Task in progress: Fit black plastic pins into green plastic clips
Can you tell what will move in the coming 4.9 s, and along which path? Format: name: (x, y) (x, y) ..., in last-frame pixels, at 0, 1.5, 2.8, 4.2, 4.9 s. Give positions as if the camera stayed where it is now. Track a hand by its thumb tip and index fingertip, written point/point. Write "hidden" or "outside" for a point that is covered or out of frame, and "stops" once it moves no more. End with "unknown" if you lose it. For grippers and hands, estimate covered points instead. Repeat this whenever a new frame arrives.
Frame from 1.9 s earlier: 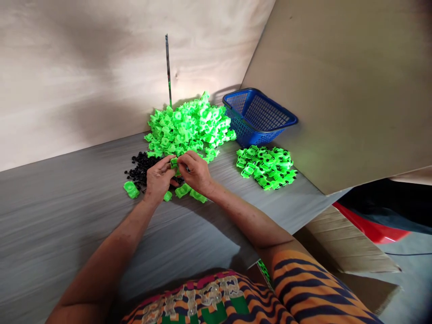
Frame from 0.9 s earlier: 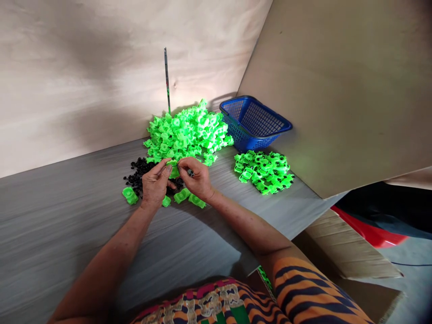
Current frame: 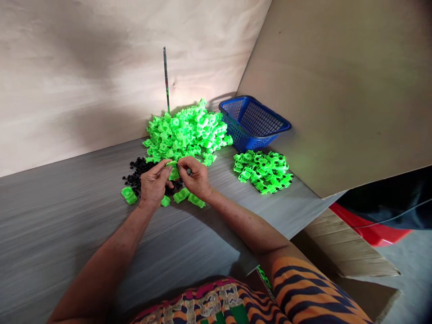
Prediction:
left hand: (173, 166)/(172, 161) (174, 168)/(171, 160) (177, 170)/(175, 161) (184, 176)/(176, 160) (185, 177)/(176, 160)
right hand: (179, 166)/(178, 170) (195, 176)/(190, 175) (185, 178)/(186, 181) stops

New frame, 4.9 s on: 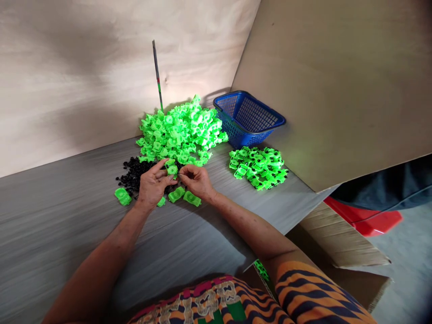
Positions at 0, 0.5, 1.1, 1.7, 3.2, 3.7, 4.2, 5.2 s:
left hand: (178, 175)/(170, 158) (178, 174)/(171, 159) (176, 173)/(171, 161) (174, 174)/(174, 168) (183, 179)/(179, 163) (177, 175)/(177, 163) (180, 176)/(174, 165) (178, 175)/(178, 166)
right hand: (178, 175)/(181, 179) (176, 175)/(180, 177) (244, 153)/(242, 156) (189, 184)/(189, 187) (179, 172)/(183, 172) (185, 170)/(181, 173) (182, 172)/(177, 175) (181, 175)/(176, 178)

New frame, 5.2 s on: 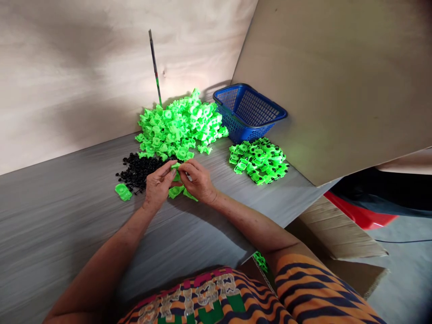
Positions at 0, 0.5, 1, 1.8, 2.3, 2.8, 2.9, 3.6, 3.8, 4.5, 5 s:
green plastic clip: (176, 172) (174, 169) (175, 169) (162, 164) (166, 167) (171, 167) stops
left hand: (177, 170)/(177, 162) (174, 167)/(174, 159) (174, 167)/(174, 160) (161, 162)/(157, 155) (169, 170)/(165, 158) (170, 179)/(168, 156) (170, 179)/(169, 156) (171, 177)/(170, 156) (174, 175)/(171, 156) (177, 172)/(170, 155) (178, 171)/(169, 154)
right hand: (180, 170)/(176, 173) (181, 169)/(179, 172) (181, 168)/(179, 172) (191, 166)/(187, 168) (188, 167)/(184, 168) (182, 173)/(179, 173) (181, 175)/(178, 175) (178, 174)/(176, 175) (178, 174)/(177, 174) (178, 171)/(179, 172) (178, 172)/(181, 174)

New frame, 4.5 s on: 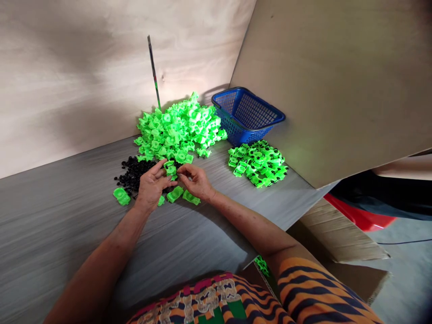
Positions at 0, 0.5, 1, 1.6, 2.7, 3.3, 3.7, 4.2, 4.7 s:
green plastic clip: (170, 169) (170, 170) (171, 170) (251, 139) hidden hidden hidden hidden hidden
green plastic clip: hidden hidden hidden hidden (200, 154) (168, 168) (167, 169) (164, 169) (163, 166)
left hand: (176, 176)/(169, 159) (177, 175)/(167, 158) (177, 173)/(167, 158) (172, 170)/(167, 160) (177, 173)/(173, 169) (176, 171)/(173, 165) (174, 171)/(173, 167) (168, 166)/(166, 167) (160, 161)/(159, 165)
right hand: (177, 174)/(178, 175) (177, 175)/(179, 177) (177, 175)/(179, 177) (258, 144)/(256, 144) (203, 158)/(199, 157) (170, 174)/(176, 172) (173, 175)/(168, 174) (170, 176)/(165, 177) (176, 172)/(174, 176)

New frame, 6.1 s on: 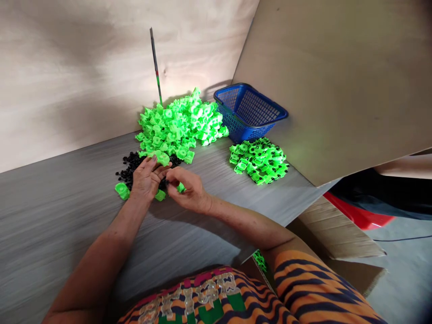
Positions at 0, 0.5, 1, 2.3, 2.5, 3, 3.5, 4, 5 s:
green plastic clip: (161, 158) (165, 167) (167, 168) (170, 167) (170, 168) (170, 167) (170, 166) (173, 165) (171, 168)
left hand: (160, 155)/(157, 156) (176, 165)/(167, 159) (178, 170)/(170, 157) (170, 163)/(171, 160) stops
right hand: (170, 183)/(167, 186) (168, 152)/(173, 155) (171, 163)/(172, 164) (173, 163)/(170, 169) (173, 163)/(171, 163) (173, 163)/(178, 167) stops

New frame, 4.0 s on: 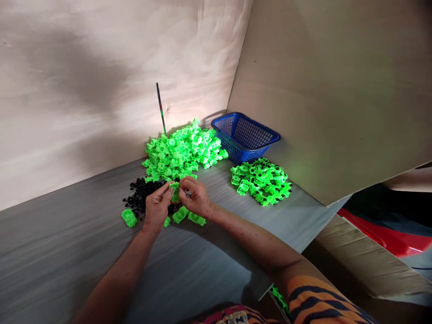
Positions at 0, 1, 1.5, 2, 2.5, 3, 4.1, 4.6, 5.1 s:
green plastic clip: (175, 191) (173, 194) (157, 186) (164, 187) (169, 189) stops
left hand: (174, 188)/(174, 182) (174, 189)/(173, 184) (159, 186)/(157, 180) (166, 189)/(164, 184) (169, 187)/(168, 182) (174, 192)/(171, 180) (173, 190)/(168, 176) stops
right hand: (179, 188)/(182, 195) (176, 188)/(180, 194) (194, 191)/(194, 193) (192, 194)/(188, 196) (176, 195)/(175, 199) (177, 193)/(174, 197) (176, 190)/(175, 191) (175, 191)/(176, 193) (177, 187)/(176, 189)

